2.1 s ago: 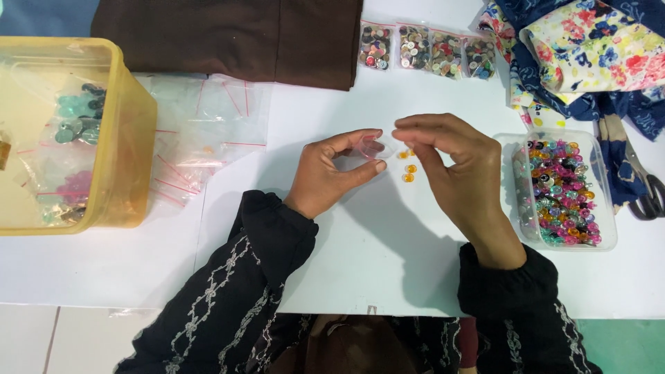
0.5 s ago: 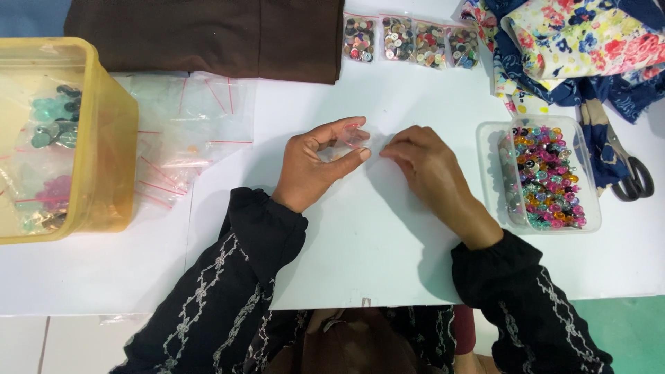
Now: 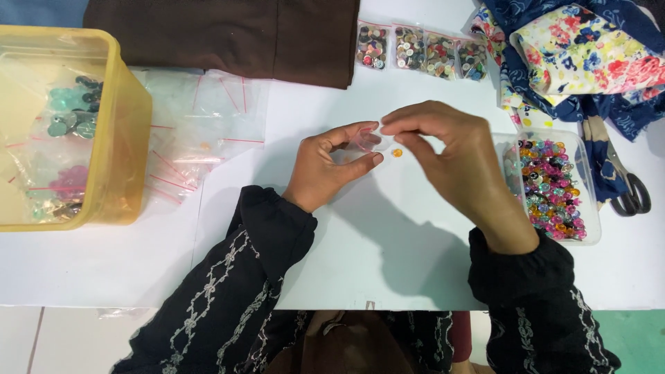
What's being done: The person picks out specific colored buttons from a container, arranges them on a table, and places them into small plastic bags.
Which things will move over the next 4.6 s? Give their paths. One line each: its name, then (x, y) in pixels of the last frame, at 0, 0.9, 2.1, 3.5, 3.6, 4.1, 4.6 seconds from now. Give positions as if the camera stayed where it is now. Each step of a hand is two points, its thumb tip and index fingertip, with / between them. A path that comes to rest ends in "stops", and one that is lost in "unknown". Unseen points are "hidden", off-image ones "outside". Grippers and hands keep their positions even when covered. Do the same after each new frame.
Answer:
small clear zip bag: (359, 143) (362, 146) (374, 146) (381, 144) (384, 140) (376, 117) (386, 109)
orange buttons: (397, 153) (402, 143) (386, 160) (385, 148) (387, 145) (381, 130) (384, 132)
left hand: (383, 162)/(376, 128) (378, 158)/(373, 125) (362, 116)/(372, 120) (375, 135)/(373, 133) (384, 140)/(380, 126) (382, 141)/(376, 122) (375, 130)/(376, 116)
right hand: (396, 132)/(386, 130) (399, 146)/(392, 137) (381, 150)/(383, 151) (396, 133)/(395, 135) (403, 129)/(401, 131) (382, 144)/(389, 123) (383, 140)/(389, 125)

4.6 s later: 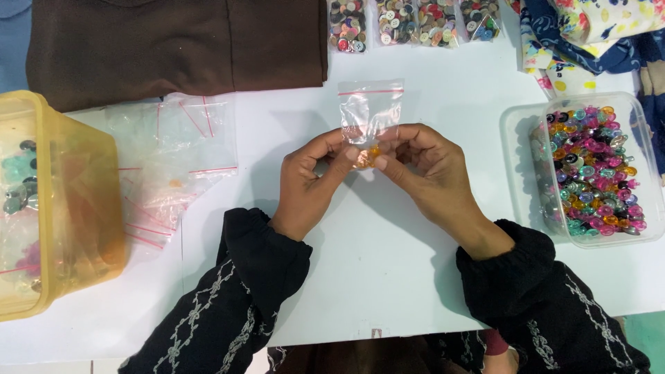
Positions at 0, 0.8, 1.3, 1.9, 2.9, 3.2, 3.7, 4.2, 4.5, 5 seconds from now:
small clear zip bag: (370, 122) (394, 102) (363, 111) (363, 135) (370, 121) (377, 146) (375, 131) (355, 117) (343, 114) (358, 119)
orange buttons: (368, 157) (387, 132) (370, 143) (367, 155) (365, 153) (363, 161) (372, 159) (368, 141) (367, 144) (366, 151)
left hand: (359, 151)/(360, 131) (368, 161)/(354, 125) (360, 157)/(360, 127) (369, 166)/(358, 140) (371, 166)/(364, 135) (368, 170)/(362, 142) (367, 159)/(365, 144) (380, 175)/(368, 138) (366, 154)/(368, 129) (367, 163)/(360, 132)
right hand: (372, 160)/(378, 139) (393, 140)/(401, 124) (395, 141)/(393, 121) (372, 159)/(374, 141) (371, 156)/(370, 146) (370, 160)/(370, 152) (367, 169)/(371, 155) (372, 158)/(375, 138) (394, 144)/(392, 128) (376, 153)/(376, 142)

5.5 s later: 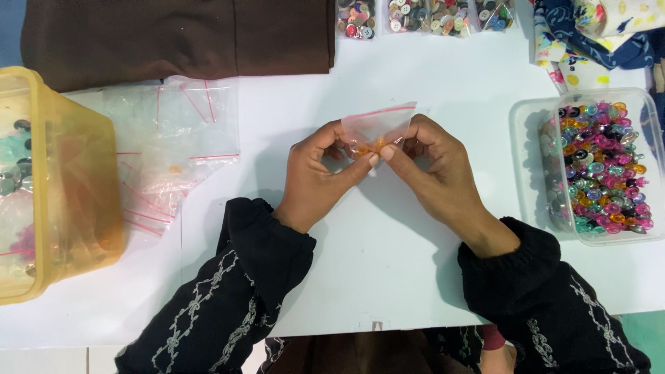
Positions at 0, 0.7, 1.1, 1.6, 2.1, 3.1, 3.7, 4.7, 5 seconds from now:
small clear zip bag: (376, 130) (382, 117) (390, 124) (383, 145) (375, 155) (377, 154) (370, 151) (382, 147) (360, 171)
orange buttons: (374, 149) (380, 146) (381, 154) (373, 164) (371, 169) (369, 169) (363, 166) (370, 176) (354, 199)
left hand: (373, 159)/(362, 139) (378, 151)/(369, 131) (369, 149)/(370, 126) (369, 145)/(370, 136) (372, 150)/(370, 136) (366, 147)/(367, 141) (355, 138)/(363, 139) (364, 150)/(368, 135) (340, 203)/(345, 170)
right hand: (380, 147)/(380, 146) (383, 144)/(383, 147) (389, 140)/(383, 146) (399, 141)/(396, 129) (391, 144)/(391, 137) (397, 145)/(390, 144) (399, 141)/(396, 137) (388, 147)/(388, 137) (364, 172)/(365, 163)

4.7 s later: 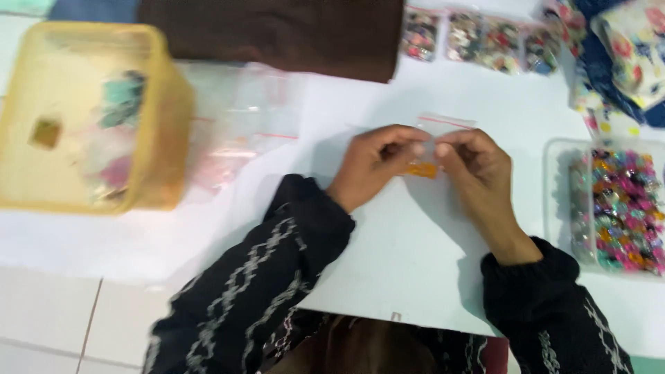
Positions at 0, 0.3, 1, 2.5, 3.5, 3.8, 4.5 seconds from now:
small clear zip bag: (436, 145) (418, 160) (78, 149) (90, 140) hidden hidden hidden
orange buttons: (421, 170) (407, 185) (93, 142) (94, 135) hidden hidden hidden
left hand: (422, 145)/(427, 133) (393, 186)/(404, 158) (18, 125)/(61, 119) (97, 141)/(98, 116) (608, 204)/(617, 200) (633, 218)/(648, 219) (618, 225)/(640, 220)
right hand: (441, 148)/(441, 140) (423, 161)/(422, 155) (123, 149)/(98, 152) (222, 224)/(153, 212) (648, 217)/(634, 201) outside outside

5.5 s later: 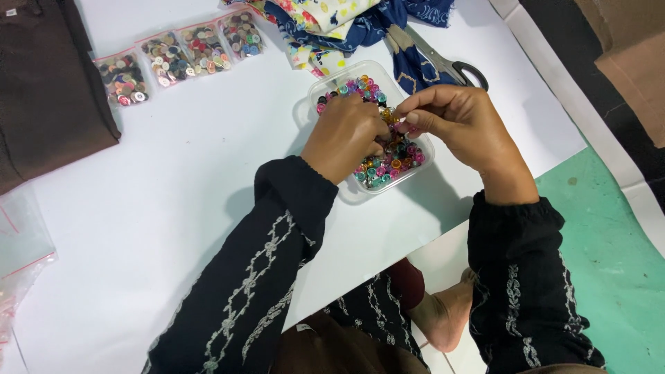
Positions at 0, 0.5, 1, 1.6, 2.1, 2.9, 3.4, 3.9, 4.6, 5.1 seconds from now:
pink buttons: hidden (403, 109) (336, 136) (265, 169) (212, 194) stops
pink buttons: hidden hidden hidden hidden hidden hidden hidden hidden (320, 140) (202, 193)
left hand: (388, 145)/(384, 127) (380, 128)/(378, 122) (326, 147)/(328, 137) (181, 204)/(181, 195) (215, 179)/(213, 155) (334, 97)/(342, 110) (338, 118)/(340, 129) (356, 112)/(343, 111) (255, 154)/(254, 142) (187, 218)/(166, 181)
right hand: (405, 118)/(399, 110) (402, 115)/(399, 100) (352, 148)/(341, 130) (202, 201)/(188, 200) (312, 134)/(293, 123) (369, 118)/(355, 112) (356, 136)/(342, 124) (378, 128)/(366, 116) (318, 149)/(308, 135) (200, 201)/(187, 190)

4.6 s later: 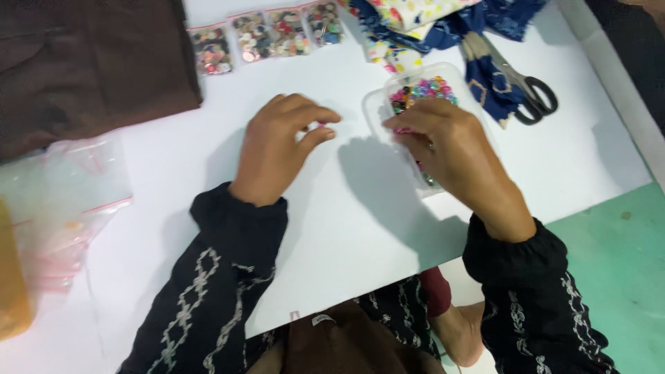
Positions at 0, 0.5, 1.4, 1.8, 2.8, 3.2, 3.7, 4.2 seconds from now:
pink buttons: (401, 130) (275, 165) (280, 159) (258, 169) (269, 161) stops
left hand: (334, 135)/(337, 123) (257, 186)/(248, 147) stops
right hand: (397, 138)/(390, 123) (272, 172)/(262, 160) (277, 166)/(269, 156) (261, 176)/(254, 162) (283, 163)/(265, 149) (286, 152)/(271, 147) (279, 146)/(266, 144) (272, 164)/(262, 155)

